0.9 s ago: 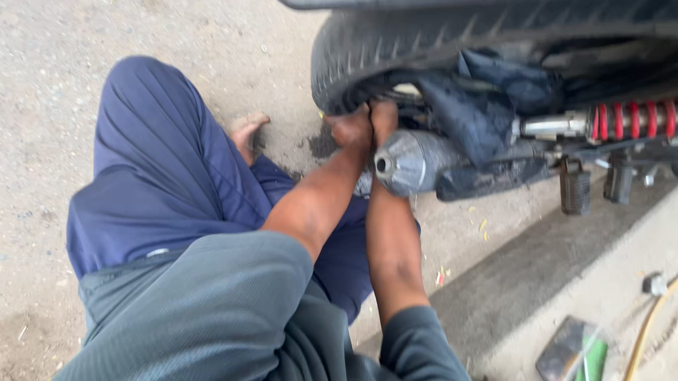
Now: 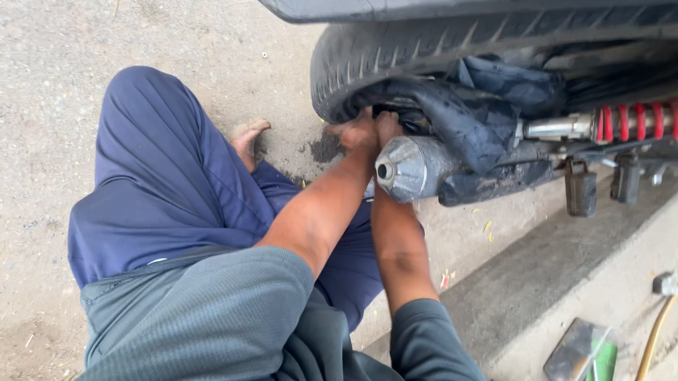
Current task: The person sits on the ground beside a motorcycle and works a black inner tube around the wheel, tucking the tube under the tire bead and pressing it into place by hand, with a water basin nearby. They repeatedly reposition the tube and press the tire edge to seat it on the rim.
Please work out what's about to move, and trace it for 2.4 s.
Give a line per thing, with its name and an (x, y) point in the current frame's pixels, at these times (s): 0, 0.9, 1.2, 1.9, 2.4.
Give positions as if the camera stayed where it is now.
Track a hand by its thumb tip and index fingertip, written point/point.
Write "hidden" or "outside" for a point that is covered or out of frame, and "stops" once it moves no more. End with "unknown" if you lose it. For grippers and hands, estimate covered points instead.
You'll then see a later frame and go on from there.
left hand: (372, 91)/(315, 124) (374, 99)/(318, 112) (373, 114)/(320, 118) (374, 110)/(324, 115) (373, 102)/(317, 110)
right hand: (369, 116)/(377, 114) (372, 109)/(381, 104) (375, 111)/(388, 102) (420, 94)/(405, 80) (423, 90)/(405, 68)

